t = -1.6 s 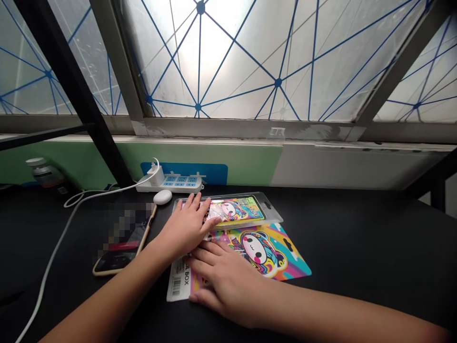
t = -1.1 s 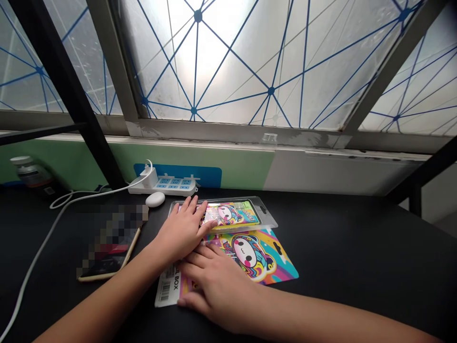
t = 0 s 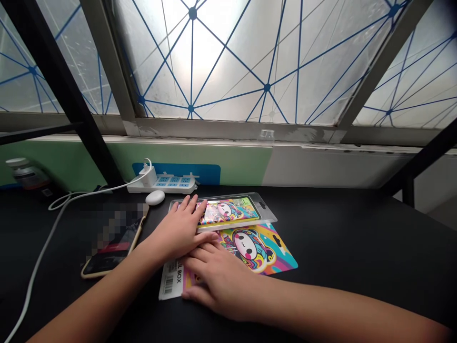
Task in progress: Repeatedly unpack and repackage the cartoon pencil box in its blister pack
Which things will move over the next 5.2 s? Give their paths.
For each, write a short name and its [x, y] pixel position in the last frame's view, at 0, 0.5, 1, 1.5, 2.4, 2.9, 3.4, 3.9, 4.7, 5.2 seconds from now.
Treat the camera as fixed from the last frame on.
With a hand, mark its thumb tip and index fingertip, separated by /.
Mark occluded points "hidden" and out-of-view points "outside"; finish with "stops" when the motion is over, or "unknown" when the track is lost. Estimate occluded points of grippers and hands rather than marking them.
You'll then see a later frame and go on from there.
colorful cartoon backing card: [227, 257] [219, 233] stops
green cartoon pencil box: [220, 212] [220, 212] [218, 211] [219, 211] [221, 271] [226, 267] [230, 277] [233, 266] [236, 265] [232, 263]
left hand: [214, 229]/[206, 201] [214, 238]/[207, 201] [210, 253]/[209, 203] [211, 234]/[208, 196] [182, 299]/[188, 262] [176, 295]/[168, 240] [179, 302]/[158, 237] [183, 299]/[178, 253] [178, 290]/[177, 244] [174, 286]/[173, 240]
right hand: [181, 299]/[178, 267] [220, 222]/[218, 227] [232, 214]/[231, 201] [236, 221]/[235, 202] [266, 292]/[255, 285] [268, 282]/[259, 252] [280, 243]/[269, 243] [282, 291]/[272, 252] [272, 247]/[270, 244] [220, 250]/[221, 245]

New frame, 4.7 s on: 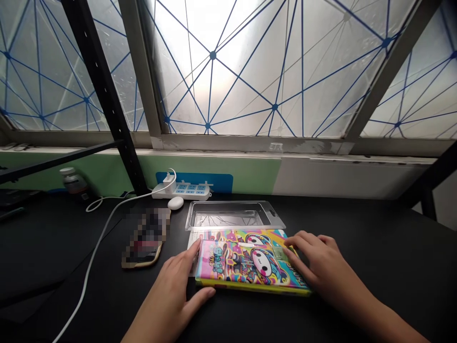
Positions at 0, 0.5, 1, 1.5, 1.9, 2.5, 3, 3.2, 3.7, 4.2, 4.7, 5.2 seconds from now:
colorful cartoon backing card: [239, 236] [239, 236] [239, 236] [239, 236] [239, 236] [239, 236] [239, 236] [239, 236] [239, 236] [245, 252] [255, 259] [259, 271]
green cartoon pencil box: [251, 267] [247, 264] [247, 259] [244, 265] [248, 259] [249, 261] [240, 202] [234, 212] [232, 218] [233, 216] [219, 214] [219, 213]
clear plastic blister tray: [234, 215] [234, 215] [234, 215] [234, 215] [234, 215] [234, 215] [234, 215] [234, 215] [234, 215] [238, 217] [223, 213] [222, 212]
left hand: [203, 282]/[202, 242] [199, 278]/[201, 237] [198, 270]/[199, 235] [204, 278]/[202, 246] [192, 266]/[198, 243] [201, 275]/[199, 242] [219, 220]/[206, 193] [211, 223]/[200, 203] [215, 229]/[205, 210] [247, 228]/[242, 212] [222, 224]/[220, 210] [223, 223]/[221, 213]
right hand: [284, 249]/[283, 247] [238, 249]/[238, 246] [243, 242]/[243, 237] outside/[279, 265] [301, 272]/[286, 243] [296, 276]/[286, 246] [276, 216]/[268, 202] [267, 220]/[260, 207] [266, 222]/[261, 208] [256, 284]/[239, 251] [256, 254]/[255, 256] [259, 242]/[265, 243]

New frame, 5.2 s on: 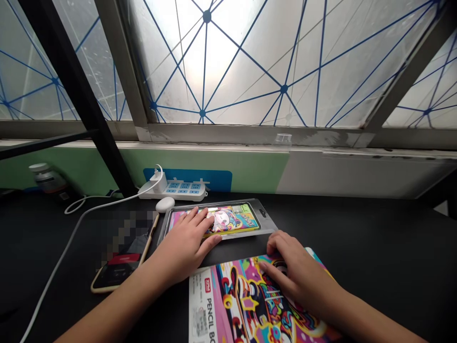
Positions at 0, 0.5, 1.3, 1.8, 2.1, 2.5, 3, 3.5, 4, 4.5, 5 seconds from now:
colorful cartoon backing card: [264, 303] [311, 257] [346, 261] [346, 257] [339, 262] [332, 269] [342, 280] [265, 267] [255, 262] [261, 262] [258, 257]
green cartoon pencil box: [214, 221] [210, 236] [217, 237] [218, 237] [218, 237] [231, 248] [242, 253] hidden hidden hidden hidden
clear plastic blister tray: [218, 222] [213, 239] [223, 241] [224, 242] [224, 242] [237, 255] [247, 262] [190, 243] hidden hidden hidden
left hand: [219, 235]/[217, 219] [218, 237]/[214, 236] [219, 243]/[221, 225] [219, 244]/[223, 225] [222, 245]/[224, 226] [232, 244]/[235, 229] [203, 212]/[212, 204] [188, 207]/[206, 204] [198, 229]/[201, 202] [201, 223]/[194, 202] [199, 207]/[197, 203]
right hand: [264, 259]/[271, 259] [294, 222]/[307, 237] [288, 227]/[287, 230] [295, 223]/[293, 224] [287, 223]/[287, 226] [279, 227]/[283, 232] [290, 241]/[287, 227] [223, 234]/[231, 222] [274, 231]/[272, 222] [274, 239]/[278, 238] [277, 234]/[285, 224]

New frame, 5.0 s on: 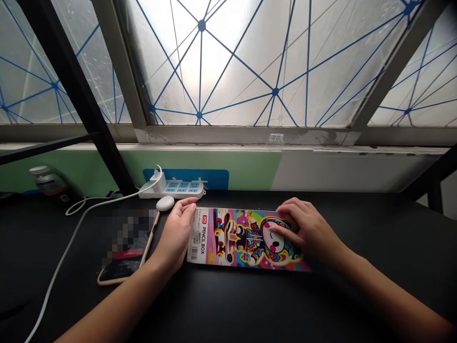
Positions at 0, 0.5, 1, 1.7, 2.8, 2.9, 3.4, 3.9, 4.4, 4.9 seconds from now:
colorful cartoon backing card: [250, 238] [245, 230] [234, 255] [239, 259] [247, 216] [247, 223] [241, 230] [253, 234] [256, 234] [282, 234]
green cartoon pencil box: hidden [242, 215] [232, 234] [239, 237] [247, 227] [247, 231] [241, 248] hidden hidden hidden
clear plastic blister tray: hidden [243, 212] [233, 237] [240, 240] [248, 227] [248, 232] [241, 250] [218, 233] [199, 219] [211, 227]
left hand: [198, 202]/[196, 199] [189, 193]/[196, 213] [202, 205]/[209, 215] [223, 253]/[225, 218] [215, 230]/[217, 209] [215, 232]/[218, 220] [217, 246]/[222, 234] [229, 261]/[225, 218] [229, 258]/[221, 217] unknown
right hand: [271, 225]/[277, 216] [278, 225]/[285, 224] [275, 250]/[259, 233] [262, 259]/[255, 226] [274, 234]/[277, 203] [275, 235]/[273, 210] [266, 246]/[258, 232] [253, 266]/[238, 235] [264, 285]/[247, 235] [266, 288]/[250, 235]

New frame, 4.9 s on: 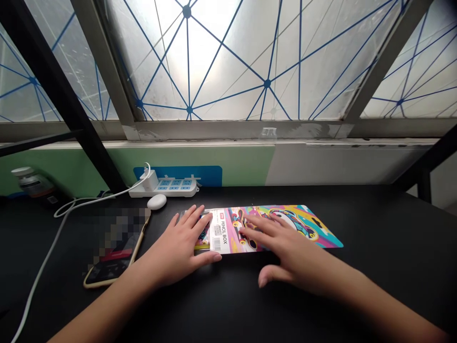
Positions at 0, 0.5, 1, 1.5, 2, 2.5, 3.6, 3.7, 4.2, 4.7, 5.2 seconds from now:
colorful cartoon backing card: [271, 229] [286, 229] [287, 227] [285, 228] [297, 221] [308, 208] [226, 264] [225, 263] [225, 266] [221, 273] [221, 273]
green cartoon pencil box: hidden [216, 232] [219, 231] [217, 230] [216, 220] [215, 216] [220, 214] stops
clear plastic blister tray: [200, 225] [213, 232] [218, 229] [215, 229] [216, 222] [210, 219] stops
right hand: [255, 283]/[241, 230] [268, 259]/[253, 234] [247, 257]/[245, 249] [250, 260]/[237, 224] [267, 235]/[251, 218] [296, 216]/[264, 205] [186, 291]/[178, 262] [189, 292]/[179, 264] [189, 294]/[179, 265] [202, 264]/[200, 264] [232, 216]/[234, 205]

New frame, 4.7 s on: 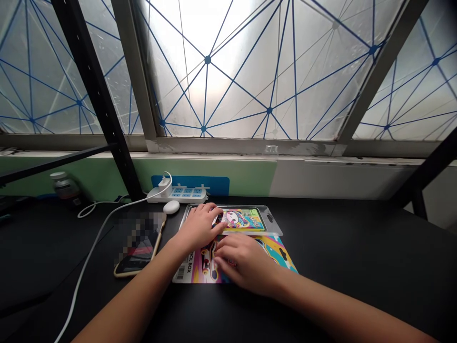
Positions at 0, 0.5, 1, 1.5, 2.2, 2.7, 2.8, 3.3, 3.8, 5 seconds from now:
green cartoon pencil box: [228, 220] [227, 219] [225, 217] [234, 253] [239, 259] [244, 263] [244, 265] [245, 259] [240, 261] [234, 259]
left hand: [226, 222]/[224, 213] [225, 221]/[222, 212] [213, 215]/[210, 198] [203, 263]/[209, 251] [196, 282]/[197, 229] [198, 287]/[191, 223] [200, 285]/[196, 229] [199, 259]/[203, 260] [198, 263]/[198, 239] [193, 264]/[204, 242]
right hand: [217, 258]/[214, 260] [240, 221]/[241, 212] [241, 221]/[243, 209] [278, 262]/[263, 254] [275, 279]/[265, 249] [284, 234]/[274, 241] [289, 248]/[272, 242] [279, 254]/[271, 241] [270, 244]/[271, 242] [247, 265]/[242, 267]

